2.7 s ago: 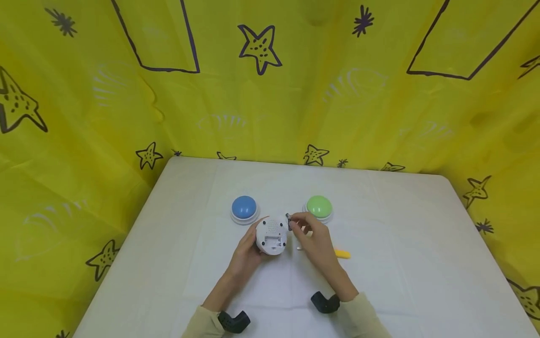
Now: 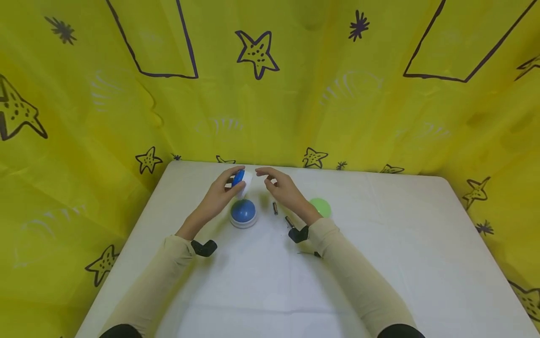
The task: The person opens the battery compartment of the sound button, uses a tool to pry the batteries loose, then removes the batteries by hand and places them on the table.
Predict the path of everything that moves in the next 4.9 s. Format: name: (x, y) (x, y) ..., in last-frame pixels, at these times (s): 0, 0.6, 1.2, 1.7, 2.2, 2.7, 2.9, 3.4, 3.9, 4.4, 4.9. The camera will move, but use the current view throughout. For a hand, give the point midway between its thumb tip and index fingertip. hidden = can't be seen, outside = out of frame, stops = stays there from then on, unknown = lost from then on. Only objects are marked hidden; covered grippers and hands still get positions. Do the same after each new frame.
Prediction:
dark blue sound button: (242, 180) (239, 181) (234, 188) (232, 190) stops
light blue sound button: (244, 213) (244, 213) (244, 213) (244, 213) (243, 213) (246, 213) (247, 213) (252, 216) (256, 218) (262, 220) (264, 221)
left hand: (248, 176) (249, 179) (243, 187) (242, 189) (237, 182) (237, 194) (242, 202) (251, 213) (256, 212) (259, 213) (263, 215)
right hand: (264, 176) (260, 188) (254, 203) (249, 211) (247, 213) (250, 210) (252, 208) (259, 211) (265, 210) (269, 213) (267, 218)

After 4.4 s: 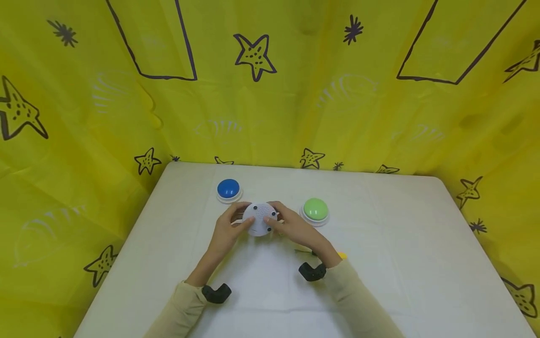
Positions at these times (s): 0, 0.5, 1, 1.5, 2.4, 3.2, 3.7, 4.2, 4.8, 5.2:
left hand: (257, 212) (261, 214) (264, 213) (273, 221) (274, 226) stops
right hand: (267, 213) (265, 217) (276, 212) (279, 212) (279, 215) (276, 221) (278, 228) (279, 231) (284, 227) (291, 227)

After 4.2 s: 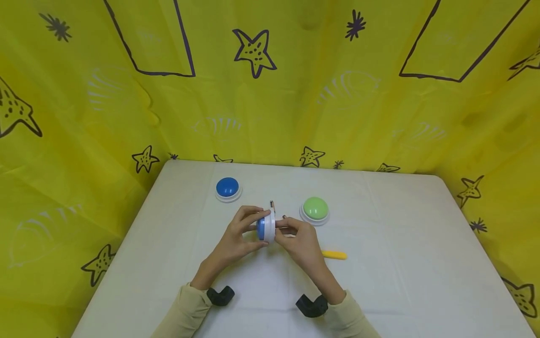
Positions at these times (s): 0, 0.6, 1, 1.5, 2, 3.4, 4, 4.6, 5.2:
white battery cover: hidden (278, 226) (281, 226) (300, 228) (310, 234) (315, 237) stops
yellow-handled screwdriver: (328, 253) (328, 253) (328, 253) (328, 253) (328, 253) (324, 256) (324, 252) (316, 241) (289, 242)
left hand: (272, 230) (271, 228) (270, 227) (268, 225) (266, 224) (260, 216) (257, 214) (255, 214) (261, 219)
right hand: (279, 230) (284, 226) (291, 226) (309, 226) (321, 233) (321, 256) (317, 250) (304, 240) (288, 242)

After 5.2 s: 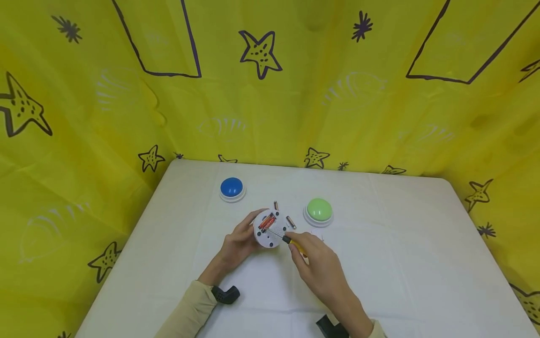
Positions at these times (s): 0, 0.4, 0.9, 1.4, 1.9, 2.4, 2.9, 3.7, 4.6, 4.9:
yellow-handled screwdriver: (293, 243) (292, 245) (288, 248) (289, 245) (285, 249) (282, 251) (282, 251) (290, 256) (307, 264) (308, 265)
right hand: (292, 243) (291, 246) (293, 251) (295, 249) (290, 251) (286, 252) (285, 251) (291, 256) (311, 267) (311, 269)

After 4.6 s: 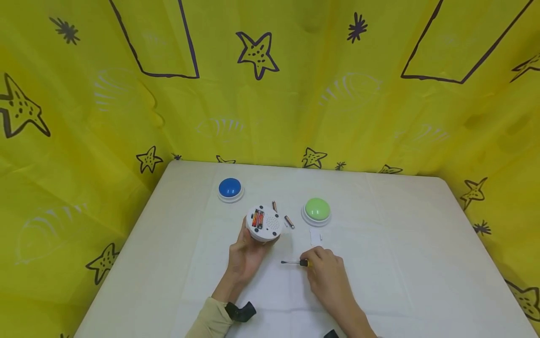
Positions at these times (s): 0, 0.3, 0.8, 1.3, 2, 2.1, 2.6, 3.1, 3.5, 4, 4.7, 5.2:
light blue sound button: (264, 223) (266, 225) (272, 228) (276, 232) (276, 242) (276, 242) (276, 244) (274, 240) (272, 237) (268, 235) stops
red battery: (260, 221) (262, 220) (269, 222) (275, 226) (277, 231) (277, 232) (278, 234) (287, 231) (291, 228) (297, 231) (298, 238) (299, 239)
red battery: (256, 220) (257, 218) (266, 220) (273, 222) hidden hidden hidden (274, 229) (271, 226) (267, 224) (266, 222) (263, 222)
left hand: (256, 217) (258, 216) (265, 217) (271, 218) (280, 226) (280, 227) (280, 230) (274, 223) (269, 221) (266, 219) stops
right hand: (309, 266) (310, 268) (307, 266) (302, 245) (282, 238) (281, 239) (282, 244) (292, 235) (299, 233) (304, 234) (305, 241) (306, 241)

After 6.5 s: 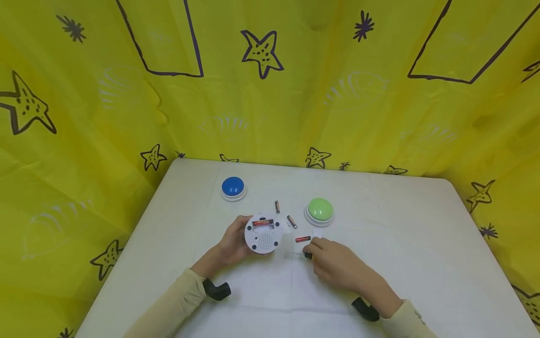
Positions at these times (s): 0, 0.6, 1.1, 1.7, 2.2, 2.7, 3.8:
light blue sound button: (263, 234) (271, 236) (274, 237) (272, 236) (272, 238) (272, 239) (265, 236)
yellow-handled screwdriver: (308, 255) (311, 235) (308, 230) (307, 229) (310, 232) (309, 234) (310, 252)
red battery: (262, 223) (272, 225) (275, 226) (274, 225) (273, 225) (273, 228) (267, 224)
left hand: (264, 217) (273, 220) (275, 220) (275, 219) (275, 220) (276, 223) (270, 219)
right hand: (313, 259) (316, 236) (312, 235) (310, 235) (309, 236) (309, 239) (312, 255)

